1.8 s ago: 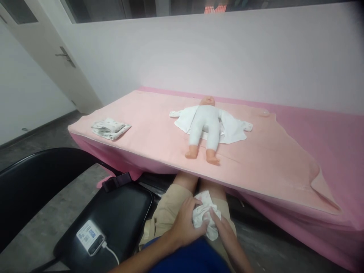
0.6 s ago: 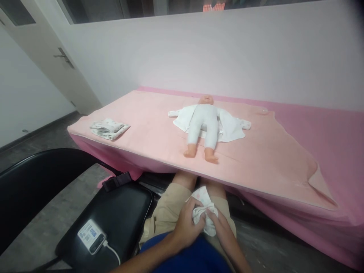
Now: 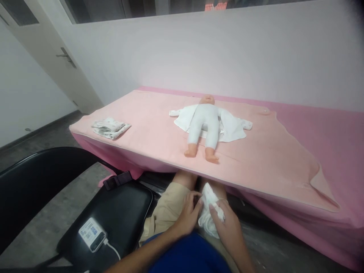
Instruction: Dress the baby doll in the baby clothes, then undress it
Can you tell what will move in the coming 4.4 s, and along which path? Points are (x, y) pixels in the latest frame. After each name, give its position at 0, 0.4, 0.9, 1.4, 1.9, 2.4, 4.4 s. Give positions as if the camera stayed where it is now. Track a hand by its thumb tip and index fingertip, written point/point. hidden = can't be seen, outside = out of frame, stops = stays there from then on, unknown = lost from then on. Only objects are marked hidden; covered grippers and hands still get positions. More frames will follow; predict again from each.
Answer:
white printed baby pants: (209, 210) (204, 198) (201, 190) (209, 202) (208, 207) (224, 238) (215, 246)
left hand: (202, 201)/(202, 198) (198, 190)/(201, 186) (203, 196)/(199, 187) (208, 204)/(209, 208) (203, 202)/(205, 203) (210, 218)/(209, 192) (247, 227)/(236, 213)
right hand: (211, 206)/(211, 211) (206, 196)/(206, 184) (205, 190)/(203, 178) (211, 201)/(211, 190) (214, 222)/(215, 208) (226, 248)/(234, 242) unknown

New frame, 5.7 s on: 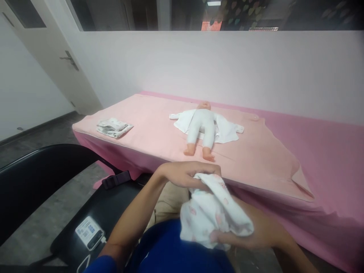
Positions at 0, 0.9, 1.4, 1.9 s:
white printed baby pants: (212, 212) (225, 217) (227, 199) (230, 204)
left hand: (210, 209)/(216, 193) (201, 221)/(212, 200) (218, 193)/(221, 187) (206, 226)/(216, 202)
right hand: (214, 241)/(203, 217) (234, 263)/(211, 230) unknown

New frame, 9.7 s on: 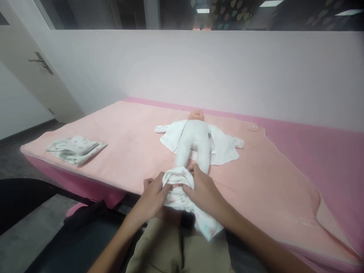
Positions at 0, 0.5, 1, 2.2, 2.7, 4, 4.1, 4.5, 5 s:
white printed baby pants: (185, 196) (199, 185) (199, 183) (191, 178) (194, 183) (196, 176) (195, 174) stops
left hand: (173, 180)/(174, 185) (175, 164)/(175, 161) (179, 160)/(185, 153) (198, 162)/(196, 161) (193, 170)/(196, 167) (193, 166)/(198, 162) (195, 162)/(200, 160) (194, 162)/(198, 161) (194, 163)/(198, 162)
right hand: (186, 185)/(186, 174) (191, 167)/(187, 161) (206, 159)/(202, 160) (197, 180)/(190, 168) (199, 169)/(194, 170) (204, 163)/(198, 169) (203, 166)/(201, 174) (205, 165)/(197, 171) (206, 162)/(199, 169)

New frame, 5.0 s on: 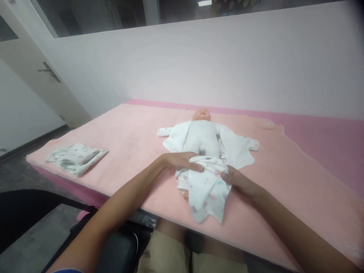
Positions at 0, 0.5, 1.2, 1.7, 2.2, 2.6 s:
left hand: (203, 175)/(206, 171) (201, 183)/(207, 175) (200, 194)/(204, 183) (201, 193)/(207, 184) (196, 196)/(204, 186) (198, 193)/(203, 184)
right hand: (217, 175)/(208, 181) (215, 191)/(208, 190) (218, 178)/(205, 180) (215, 198)/(205, 190) (209, 201)/(205, 194) (199, 204)/(202, 185)

